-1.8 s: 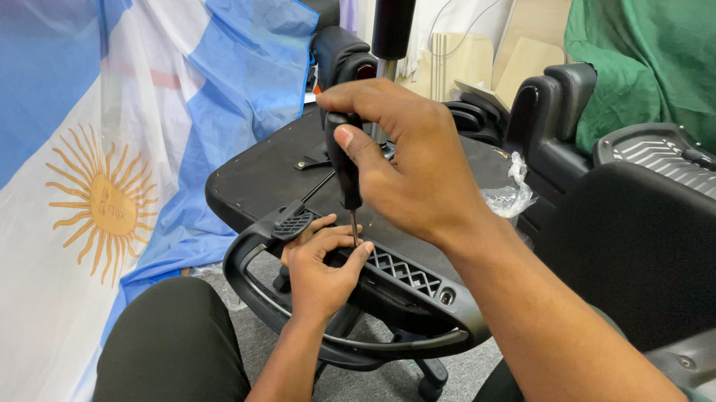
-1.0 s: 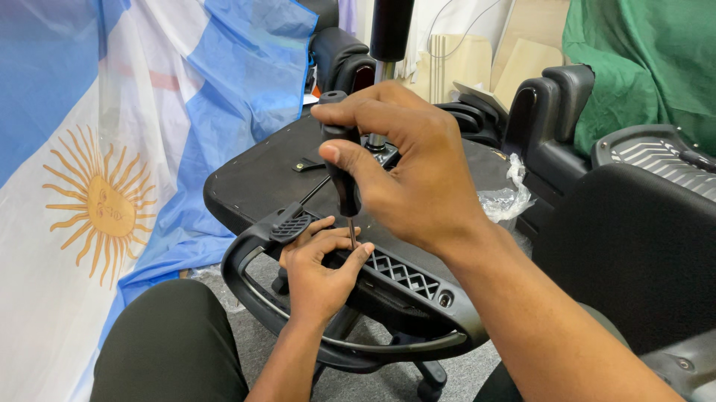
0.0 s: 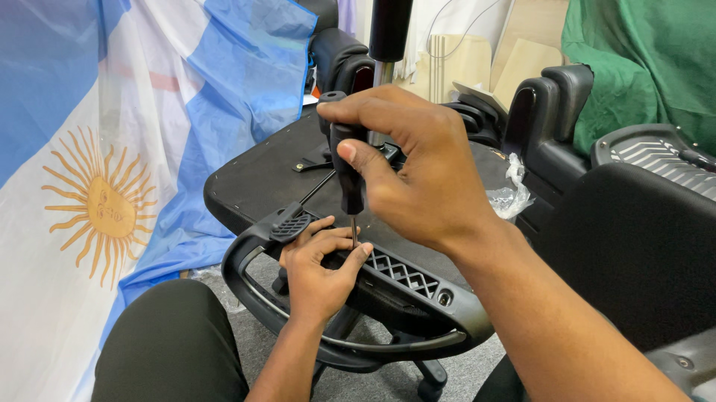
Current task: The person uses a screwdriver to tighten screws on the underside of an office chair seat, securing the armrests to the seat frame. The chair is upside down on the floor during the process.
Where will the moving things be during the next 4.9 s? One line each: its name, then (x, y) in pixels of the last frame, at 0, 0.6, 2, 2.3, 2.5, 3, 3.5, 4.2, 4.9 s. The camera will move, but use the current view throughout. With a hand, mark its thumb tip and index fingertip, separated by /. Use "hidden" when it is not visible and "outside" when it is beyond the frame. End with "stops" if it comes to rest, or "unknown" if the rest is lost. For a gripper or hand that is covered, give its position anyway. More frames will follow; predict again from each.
black-handled screwdriver: (350, 182) (349, 183) (349, 183) (350, 184) (345, 185) (341, 189) (341, 190) (343, 195) (367, 168)
right hand: (343, 152)/(325, 111) (335, 154)/(323, 108) (324, 159)/(330, 116) (331, 162)/(331, 122) (334, 156)/(321, 114) (338, 170)/(314, 129) (328, 176)/(321, 135) (324, 174)/(318, 137) (355, 143)/(363, 78)

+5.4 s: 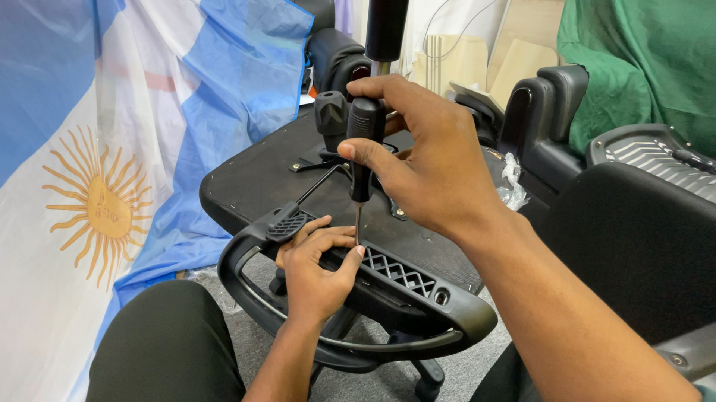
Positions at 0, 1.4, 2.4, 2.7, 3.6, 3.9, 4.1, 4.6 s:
black-handled screwdriver: (361, 173) (357, 173) (353, 175) (355, 176) (350, 180) (345, 179) stops
right hand: (343, 150)/(352, 89) (348, 137)/(342, 100) (343, 134)/(334, 96) (339, 140)/(334, 101) (337, 148)/(321, 110) (340, 148)/(309, 109) (334, 162)/(320, 115) (332, 150)/(310, 107)

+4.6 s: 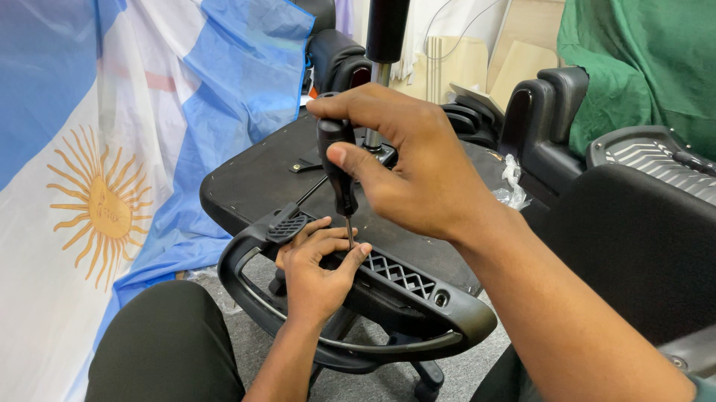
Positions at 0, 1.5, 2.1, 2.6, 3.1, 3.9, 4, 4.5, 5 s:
right hand: (333, 152)/(310, 109) (326, 155)/(310, 113) (331, 141)/(310, 108) (328, 139)/(313, 108) (327, 156)/(328, 127) (331, 155)/(314, 114) (323, 161)/(314, 117) (339, 139)/(320, 104) (341, 141)/(320, 107)

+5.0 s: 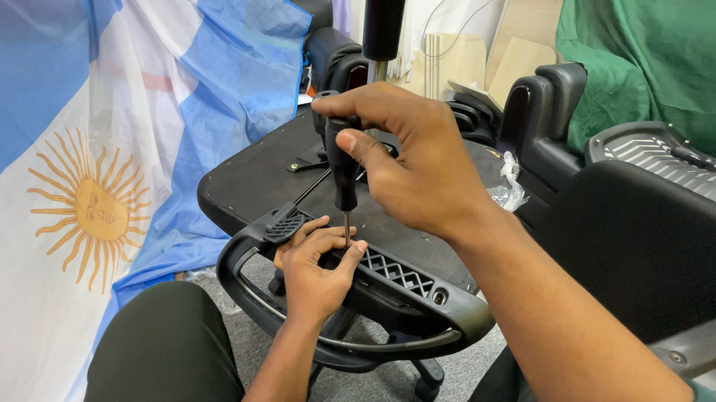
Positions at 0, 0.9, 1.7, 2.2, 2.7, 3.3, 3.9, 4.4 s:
right hand: (338, 139)/(317, 105) (325, 146)/(310, 105) (329, 152)/(323, 111) (331, 157)/(323, 118) (338, 154)/(327, 122) (344, 140)/(323, 109) (350, 143)/(329, 96) (342, 149)/(324, 109)

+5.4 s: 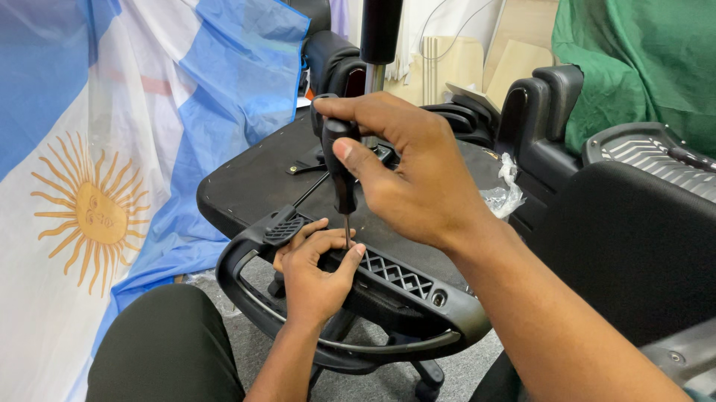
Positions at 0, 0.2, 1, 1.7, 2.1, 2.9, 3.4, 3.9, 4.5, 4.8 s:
right hand: (341, 148)/(321, 106) (334, 146)/(320, 109) (326, 162)/(317, 119) (337, 152)/(318, 115) (331, 150)/(327, 111) (337, 149)/(308, 115) (332, 157)/(321, 118) (330, 161)/(324, 112) (332, 158)/(326, 117) (329, 160)/(320, 119)

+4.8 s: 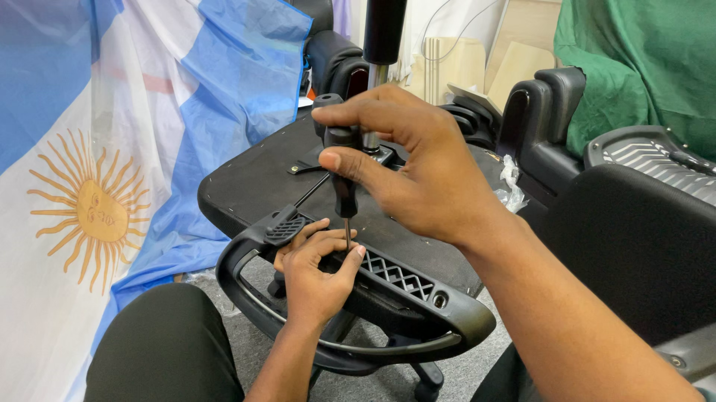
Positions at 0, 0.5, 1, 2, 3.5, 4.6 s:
right hand: (332, 161)/(324, 120) (344, 153)/(323, 116) (338, 160)/(326, 117) (344, 152)/(325, 108) (346, 150)/(335, 118) (339, 158)/(330, 119)

